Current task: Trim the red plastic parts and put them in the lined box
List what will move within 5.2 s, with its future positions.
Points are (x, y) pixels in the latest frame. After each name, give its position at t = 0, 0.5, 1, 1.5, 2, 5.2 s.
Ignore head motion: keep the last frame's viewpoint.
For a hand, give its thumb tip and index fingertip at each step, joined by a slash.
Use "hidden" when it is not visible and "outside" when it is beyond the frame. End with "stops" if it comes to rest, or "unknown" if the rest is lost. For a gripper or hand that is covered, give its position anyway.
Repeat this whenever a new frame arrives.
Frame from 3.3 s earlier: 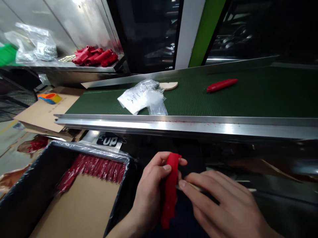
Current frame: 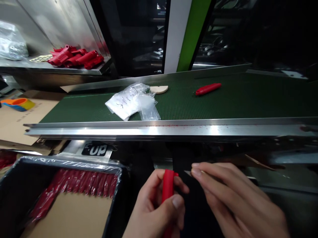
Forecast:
red plastic housing part: (168, 200) (169, 204) (174, 207) (172, 214) (173, 216) (225, 130)
cream-handled trimming knife: (209, 177) (206, 180) (211, 181) (217, 184) (216, 185) (234, 156)
left hand: (185, 192)/(182, 188) (182, 200)/(183, 190) (188, 216)/(190, 206) (184, 215)/(187, 208) (183, 218)/(187, 213) (223, 138)/(225, 122)
right hand: (211, 187)/(192, 175) (208, 195)/(188, 184) (212, 193)/(195, 182) (207, 202)/(190, 195) (207, 204)/(190, 195) (228, 150)/(224, 138)

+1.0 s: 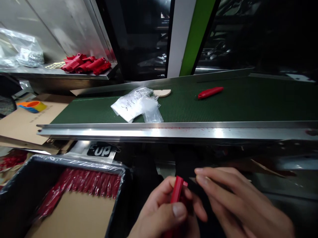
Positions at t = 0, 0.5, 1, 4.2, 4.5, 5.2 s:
red plastic housing part: (175, 202) (173, 207) (174, 209) (225, 132) (204, 168) (165, 186)
cream-handled trimming knife: (211, 180) (217, 183) (216, 184) (234, 157) (212, 179) (178, 205)
left hand: (188, 208)/(190, 202) (184, 207)/(187, 203) (183, 210)/(187, 208) (223, 140)/(225, 125) (189, 168)/(183, 154) (152, 175)/(157, 170)
right hand: (212, 192)/(195, 180) (208, 201)/(191, 192) (207, 202)/(191, 193) (228, 152)/(225, 140) (214, 170)/(200, 170) (171, 180)/(167, 184)

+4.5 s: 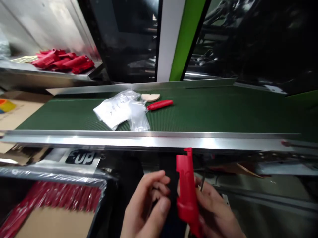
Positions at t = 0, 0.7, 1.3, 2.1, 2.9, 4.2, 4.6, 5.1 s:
red plastic housing part: (187, 192) (144, 213) (127, 235) outside outside outside outside outside
cream-handled trimming knife: (195, 206) outside (163, 198) (160, 196) (159, 208) (162, 208) (167, 209) (172, 211)
left hand: (169, 195)/(166, 175) (130, 200)/(137, 192) (129, 206)/(136, 190) (127, 225)/(139, 204) (124, 219)/(138, 199) (130, 232)/(130, 207) outside/(133, 217) outside/(137, 229)
right hand: (197, 195)/(183, 194) (150, 207)/(146, 210) (155, 208)/(152, 189) (158, 208)/(137, 201) (155, 223)/(135, 214) (159, 220)/(138, 212) (160, 221)/(138, 213) (171, 217)/(151, 209)

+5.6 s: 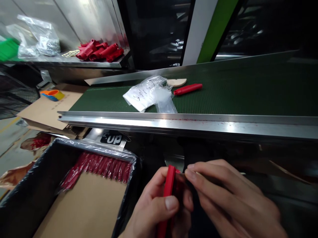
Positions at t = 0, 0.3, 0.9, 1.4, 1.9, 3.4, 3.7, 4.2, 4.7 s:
red plastic housing part: (167, 197) (167, 197) (174, 218) (181, 227) (168, 224) (163, 169) (166, 170) stops
cream-handled trimming knife: (209, 175) (206, 174) (218, 172) (229, 163) (224, 185) (193, 200) (194, 199) (195, 200) (194, 197)
left hand: (177, 196)/(183, 181) (175, 207)/(184, 187) (171, 192)/(201, 211) (175, 205)/(207, 229) (168, 193)/(179, 206) (155, 144)/(167, 137) (157, 146)/(169, 137) stops
right hand: (203, 187)/(187, 178) (203, 181)/(184, 171) (205, 190)/(189, 183) (215, 180)/(203, 175) (197, 188)/(189, 178) (195, 214)/(176, 208) (197, 213)/(177, 206) (197, 209)/(178, 205) (196, 205)/(178, 201)

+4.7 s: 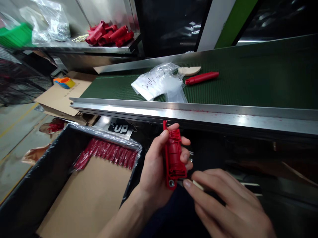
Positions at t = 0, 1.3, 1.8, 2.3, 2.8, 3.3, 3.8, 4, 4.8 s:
red plastic housing part: (174, 156) hidden hidden (131, 119) (153, 105) (153, 113) (149, 138) (148, 151) (159, 150)
cream-handled trimming knife: (199, 186) (248, 87) (241, 89) stops
small clear plastic bag: hidden hidden (169, 92) (163, 86) (170, 88) (180, 57) (167, 129) (169, 141) (157, 155)
right hand: (203, 193)/(185, 187) (235, 88)/(228, 88) (168, 100)/(173, 100) (175, 84)/(173, 90) (176, 86)/(178, 86) (193, 46)/(194, 49) (173, 137)/(168, 142) (174, 140)/(170, 145) (187, 172)/(172, 166)

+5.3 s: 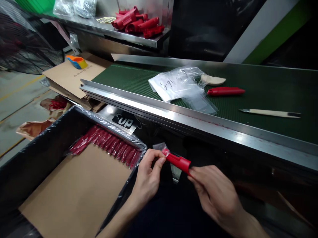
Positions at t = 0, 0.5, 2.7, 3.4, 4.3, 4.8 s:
red plastic housing part: (178, 162) (178, 172) hidden (84, 144) stops
red plastic housing part: (226, 91) (226, 91) (228, 88) (218, 152) (199, 159) (170, 177)
small clear plastic bag: (166, 157) (169, 163) hidden (84, 144) stops
left hand: (164, 157)/(167, 162) (172, 176)/(180, 175) unknown
right hand: (196, 180)/(189, 176) (189, 181)/(175, 176) (255, 98)/(252, 99) (248, 166)/(248, 161) (214, 165)/(206, 171) (196, 102)/(198, 103)

